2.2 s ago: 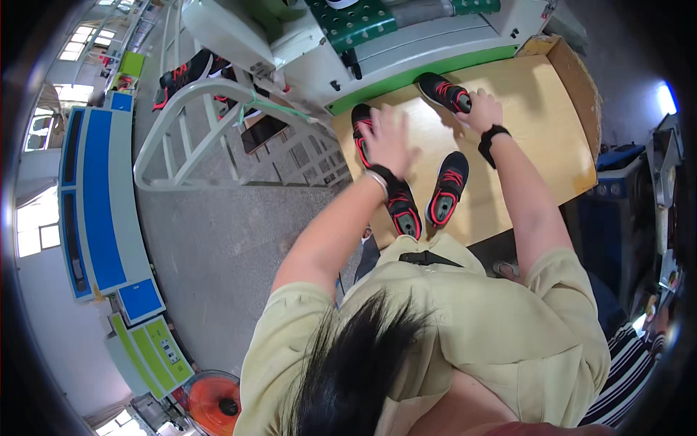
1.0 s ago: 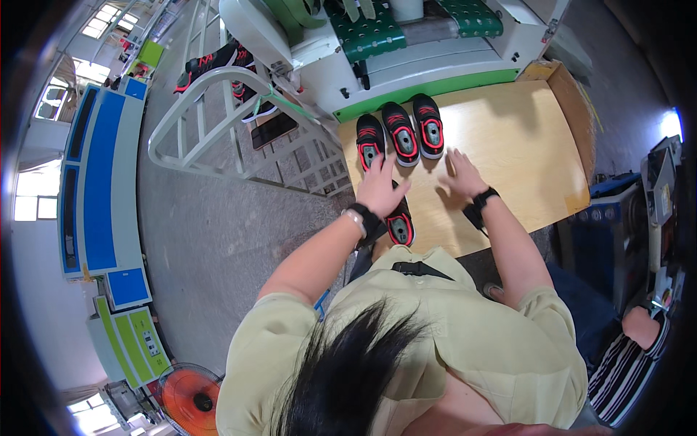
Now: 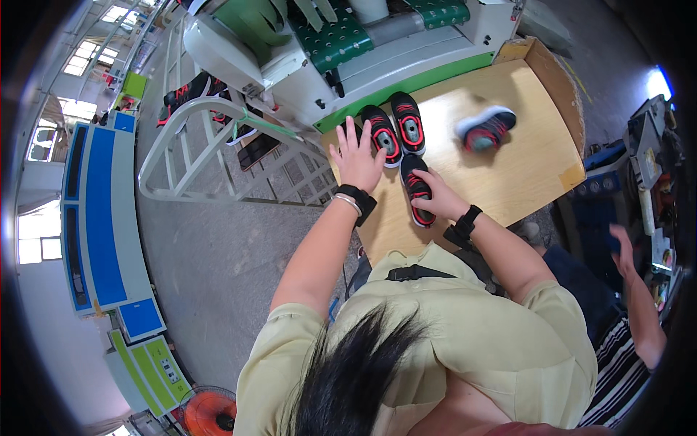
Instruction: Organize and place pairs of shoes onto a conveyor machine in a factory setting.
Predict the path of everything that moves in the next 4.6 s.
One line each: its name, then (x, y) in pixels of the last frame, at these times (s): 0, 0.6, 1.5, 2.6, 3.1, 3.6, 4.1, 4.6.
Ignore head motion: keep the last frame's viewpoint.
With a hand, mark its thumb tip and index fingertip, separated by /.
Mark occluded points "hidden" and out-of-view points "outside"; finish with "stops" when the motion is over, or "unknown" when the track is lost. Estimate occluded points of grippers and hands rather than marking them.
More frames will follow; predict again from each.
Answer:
black and red sneaker: (485, 128) (452, 102) (364, 46) (317, 9) (317, 9) (317, 9) (317, 9) hidden
black and red sneaker: hidden hidden hidden (518, 119) (503, 128) (415, 121) (401, 124) (401, 124)
left hand: (384, 150)/(368, 122) (391, 189)/(378, 149) (397, 78)/(351, 44) (387, 159)/(370, 130) (389, 156)/(372, 129) (392, 153)/(374, 125) (392, 153)/(373, 125) (386, 148)/(369, 122)
right hand: (415, 202)/(416, 172) (416, 101)/(424, 82) (433, 85)/(425, 75) (424, 83)/(425, 55) (508, 137)/(513, 137) (417, 133)/(425, 107) (442, 216)/(440, 172) (440, 224)/(445, 185)

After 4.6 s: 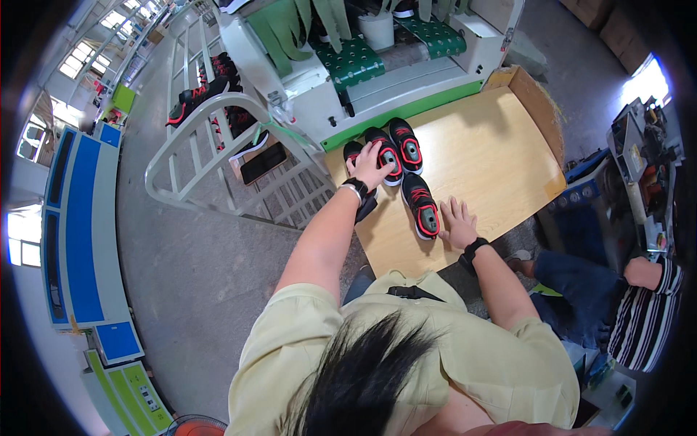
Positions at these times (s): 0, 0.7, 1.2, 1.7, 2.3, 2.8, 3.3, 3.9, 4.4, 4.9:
left hand: (391, 166)/(375, 142) (291, 298)/(286, 297) (310, 272)/(307, 268) (301, 345)/(303, 343) (294, 341)/(295, 343) (300, 342)/(306, 342) (297, 342)/(305, 342) (289, 294)/(293, 296) (305, 297)/(304, 301) (304, 293)/(304, 295)
right hand: (439, 240)/(443, 203) (432, 268)/(454, 217) (435, 263)/(456, 214) (439, 260)/(459, 211) unknown

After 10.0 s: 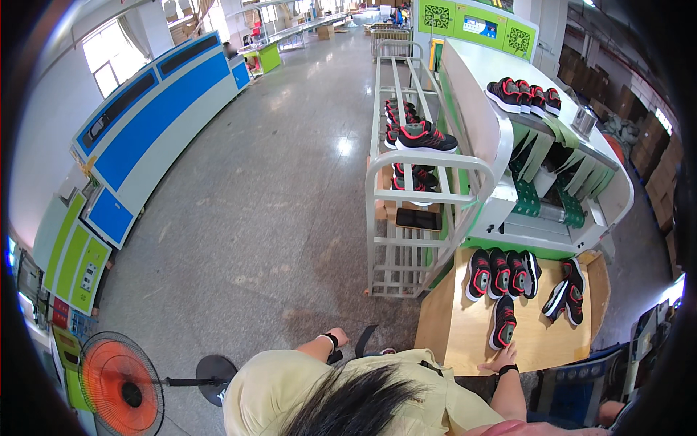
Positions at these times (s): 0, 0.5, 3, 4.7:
left hand: (346, 339)/(344, 340) (301, 311)/(298, 307) unknown

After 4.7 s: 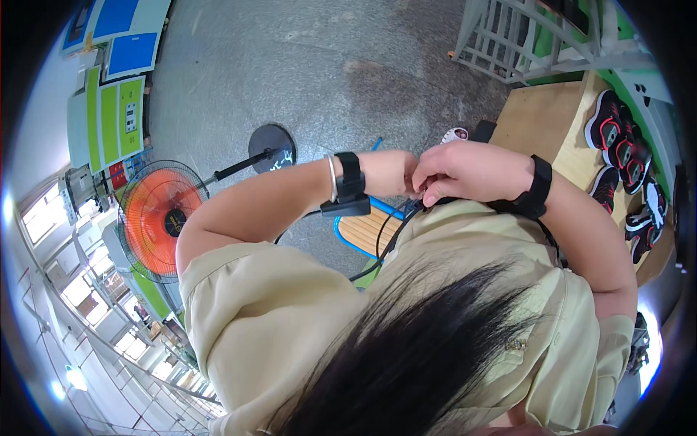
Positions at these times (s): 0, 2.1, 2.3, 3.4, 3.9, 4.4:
black and red sneaker: (602, 119) (602, 119) (602, 119) (606, 116) (593, 133) (599, 138)
black and red sneaker: (604, 187) (604, 187) (604, 187) (603, 189) (591, 198) (591, 198)
left hand: (417, 197)/(425, 189) (419, 205)/(409, 211) (420, 201)/(407, 208) (593, 117)/(593, 85) (577, 137)/(580, 109) (583, 143)/(587, 111)
right hand: (430, 203)/(423, 190) (426, 195)/(433, 187) (430, 193)/(435, 186) (573, 195)/(599, 195) (592, 213)/(597, 210) (623, 214)/(621, 227)

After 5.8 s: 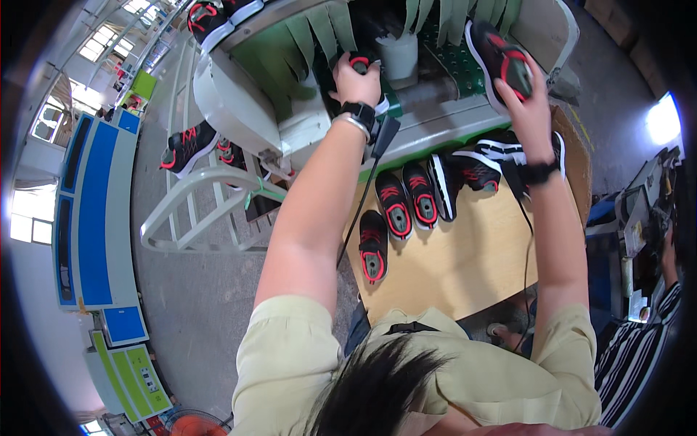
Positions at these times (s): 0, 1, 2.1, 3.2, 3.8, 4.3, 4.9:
black and red sneaker: (360, 74) (345, 57) (345, 57) hidden hidden hidden hidden
black and red sneaker: (442, 185) (442, 185) (442, 185) (442, 185) (442, 185) (472, 224) (425, 295)
black and red sneaker: (501, 63) (441, 31) (441, 31) hidden hidden hidden hidden
black and red sneaker: (537, 193) (537, 193) (451, 256) (380, 73) (380, 73) (380, 73) hidden
black and red sneaker: (476, 171) (476, 171) (476, 171) (476, 171) (508, 237) (506, 231) (457, 263)
black and red sneaker: hidden (560, 134) (545, 138) (465, 55) hidden hidden hidden
left hand: (374, 66)/(339, 54) (388, 240)/(387, 221) (453, 282)/(457, 243) (398, 196)/(390, 161) (429, 240)/(421, 202) (454, 229)/(459, 193) (432, 260)/(433, 232)
right hand: (499, 87)/(521, 60) (557, 211)/(571, 215) (560, 147)/(565, 123) (461, 86)/(481, 59) (507, 232)/(519, 217) (489, 255)/(517, 238) (496, 237)/(513, 218)

